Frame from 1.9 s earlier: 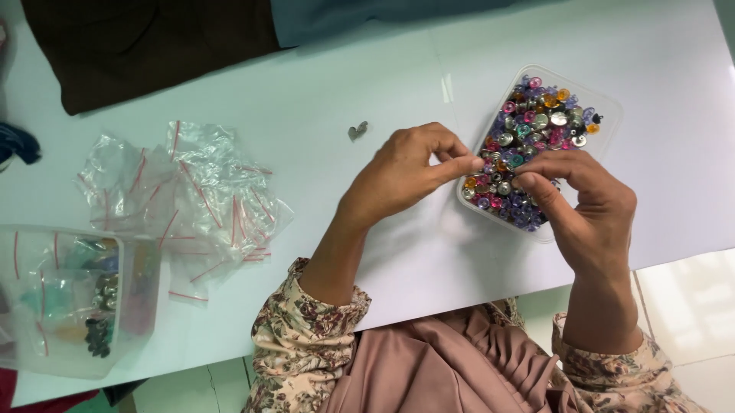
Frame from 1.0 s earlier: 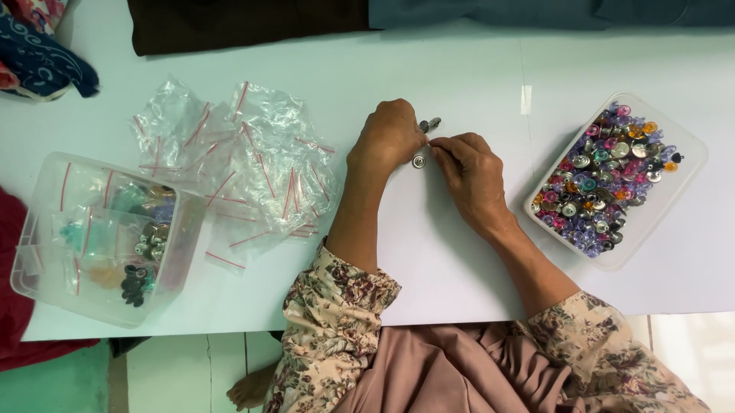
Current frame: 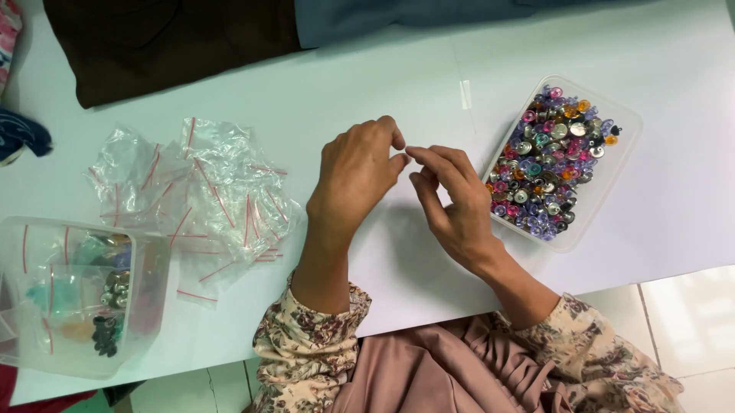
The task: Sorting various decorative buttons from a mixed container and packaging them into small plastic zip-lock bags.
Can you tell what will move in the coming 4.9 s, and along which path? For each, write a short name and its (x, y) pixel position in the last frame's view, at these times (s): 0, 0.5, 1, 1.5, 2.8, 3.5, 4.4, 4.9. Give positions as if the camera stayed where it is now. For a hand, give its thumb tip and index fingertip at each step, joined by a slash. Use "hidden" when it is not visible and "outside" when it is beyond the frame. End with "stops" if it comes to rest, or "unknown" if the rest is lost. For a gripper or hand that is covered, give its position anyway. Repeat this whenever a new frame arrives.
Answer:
copper metal button: hidden hidden hidden hidden (516, 183) hidden (433, 172) (381, 180)
copper metal button: hidden hidden hidden hidden hidden hidden (517, 181) (388, 180)
left hand: (396, 159)/(394, 149) (511, 183)/(511, 182) (502, 187)/(509, 182) (504, 182)/(519, 168) (510, 194)/(522, 173) (508, 191)/(515, 174) (430, 173)/(426, 171) (369, 169)/(369, 176)
right hand: (418, 173)/(411, 147) (519, 209)/(523, 189) (523, 195)/(524, 188) (533, 184)/(533, 179) (556, 178)/(552, 158) (565, 172)/(558, 163) (523, 178)/(529, 173) (396, 180)/(387, 173)

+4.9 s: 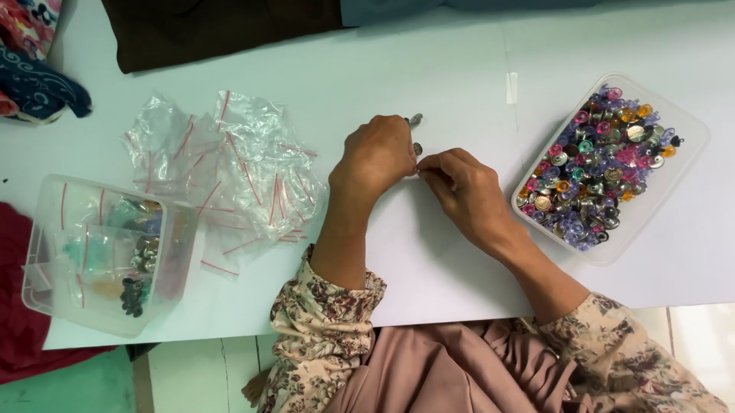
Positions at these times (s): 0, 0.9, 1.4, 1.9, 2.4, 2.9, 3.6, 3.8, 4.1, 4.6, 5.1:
bronze metal button: hidden hidden hidden hidden (598, 159) (484, 185) (413, 205) stops
bronze metal button: hidden hidden hidden hidden (656, 145) (652, 166) (421, 205) stops
left hand: (403, 161)/(402, 167) (503, 165)/(502, 139) (639, 147)/(651, 134) (634, 150)/(632, 144) (630, 160)/(623, 155) (487, 191)/(487, 189) (406, 209)/(397, 204) (404, 207)/(396, 196) (467, 204)/(469, 196) (614, 130)/(625, 123) (601, 156)/(602, 153)
right hand: (430, 174)/(423, 167) (541, 209)/(535, 190) (668, 130)/(670, 124) (654, 143)/(658, 139) (676, 141)/(682, 140) (666, 168)/(680, 176) (430, 205)/(429, 197) (433, 211)/(429, 194) (521, 256)/(516, 246) (678, 138)/(671, 132) (638, 165)/(644, 159)

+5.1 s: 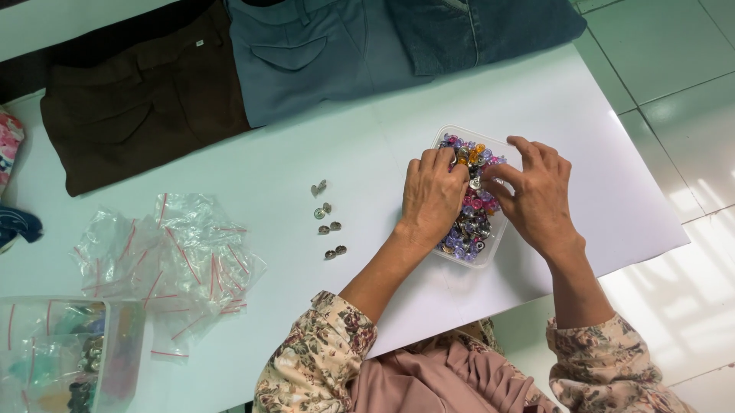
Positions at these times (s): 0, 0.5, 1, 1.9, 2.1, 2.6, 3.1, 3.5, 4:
shiny metal button: hidden (481, 197) (382, 263) (351, 267) (354, 265) (359, 259) stops
small clear zip-lock bag: (172, 341) (172, 341) (172, 341) (172, 341) (172, 341) (174, 355) (203, 344) (274, 227) (288, 223)
left hand: (462, 183)/(460, 181) (444, 212)/(435, 208) (327, 285)/(321, 284) (284, 301)/(277, 295) (213, 339)/(202, 336) outside/(133, 409) (187, 375)/(165, 370) (251, 244)/(241, 253) (272, 230)/(262, 239)
right hand: (486, 184)/(488, 179) (476, 204)/(478, 198) (363, 273)/(360, 270) (314, 285)/(304, 276) (249, 322)/(241, 316) (168, 381)/(173, 373) (189, 369)/(183, 369) (267, 254)/(248, 252) (271, 261)/(269, 240)

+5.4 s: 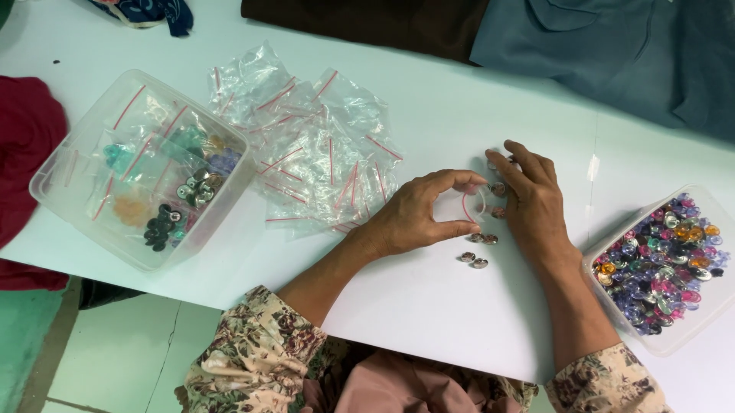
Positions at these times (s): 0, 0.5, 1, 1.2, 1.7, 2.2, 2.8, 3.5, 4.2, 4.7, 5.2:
copper metal button: (498, 212) (498, 212) (498, 212) (498, 212) (498, 212) (498, 212) (498, 212) (498, 212) hidden hidden (485, 200)
right hand: (513, 175)/(493, 157) (511, 177)/(499, 168) (491, 195)/(489, 183) (491, 195)/(487, 182) (514, 177)/(508, 167) (499, 193)/(492, 183) (504, 183)/(498, 180) (506, 186)/(500, 178) (485, 215)/(484, 206) (509, 189)/(510, 184) (492, 200)/(490, 190)

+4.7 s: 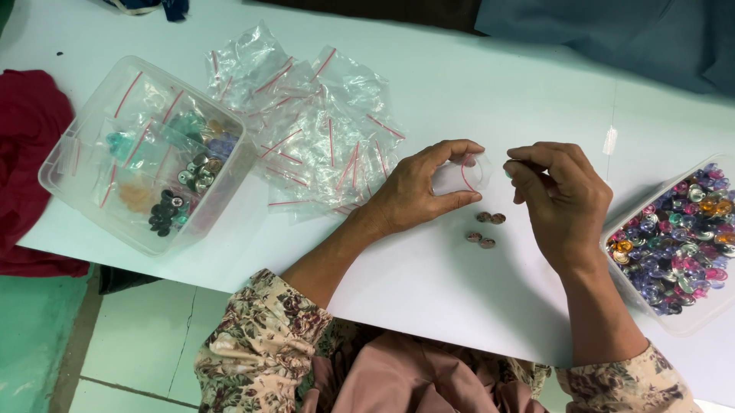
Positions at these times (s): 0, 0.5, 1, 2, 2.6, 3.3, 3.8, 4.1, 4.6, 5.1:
bronze metal button: (497, 218) (497, 218) (497, 218) (500, 182) hidden hidden hidden hidden hidden hidden
shiny metal button: (487, 243) (487, 243) (487, 243) (487, 243) (487, 243) (477, 242) (493, 187) hidden hidden hidden
small clear zip-lock bag: (459, 176) (461, 178) (457, 170) (461, 176) (460, 175) (459, 173) (468, 187) (461, 175) (477, 171) (484, 157)
left hand: (477, 199)/(480, 151) (479, 204)/(482, 153) (475, 196)/(476, 146) (477, 201)/(480, 152) (475, 201)/(480, 151) (477, 196)/(476, 146) (485, 213)/(488, 160) (484, 205)/(465, 147) (475, 208)/(473, 132) (480, 183)/(483, 125)
right hand: (513, 163)/(515, 157) (495, 175)/(493, 165) (497, 211)/(490, 193) (501, 188)/(501, 177) (504, 180)/(503, 173) (479, 245)/(476, 248) (507, 191)/(504, 175) (511, 183)/(525, 167) (491, 169)/(493, 171) (485, 187)/(502, 138)

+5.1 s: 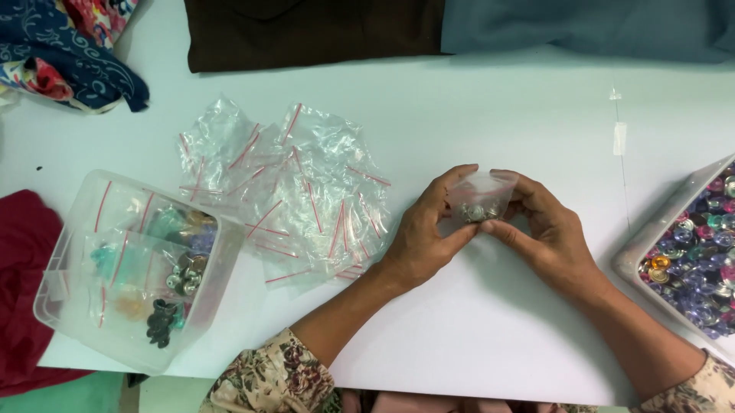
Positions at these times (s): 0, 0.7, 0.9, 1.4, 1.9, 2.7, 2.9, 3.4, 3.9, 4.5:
small clear zip-lock bag: (480, 198) (504, 206) (502, 209) (508, 202) (506, 195) (503, 202) (502, 204) (494, 192) (493, 193) (496, 203)
left hand: (481, 227)/(472, 166) (476, 222)/(482, 185) (480, 221)/(483, 186) (489, 224)/(485, 205) (479, 214)/(486, 206) (481, 230)/(483, 191) (482, 228)/(486, 187) (488, 229)/(484, 185) (489, 232)/(488, 200) (481, 219)/(489, 213)
right hand: (487, 229)/(496, 173) (507, 222)/(507, 181) (503, 230)/(508, 183) (513, 224)/(530, 174) (510, 221)/(506, 216) (504, 222)/(497, 207) (501, 228)/(491, 198) (498, 229)/(492, 195) (512, 217)/(504, 212) (506, 223)/(502, 216)

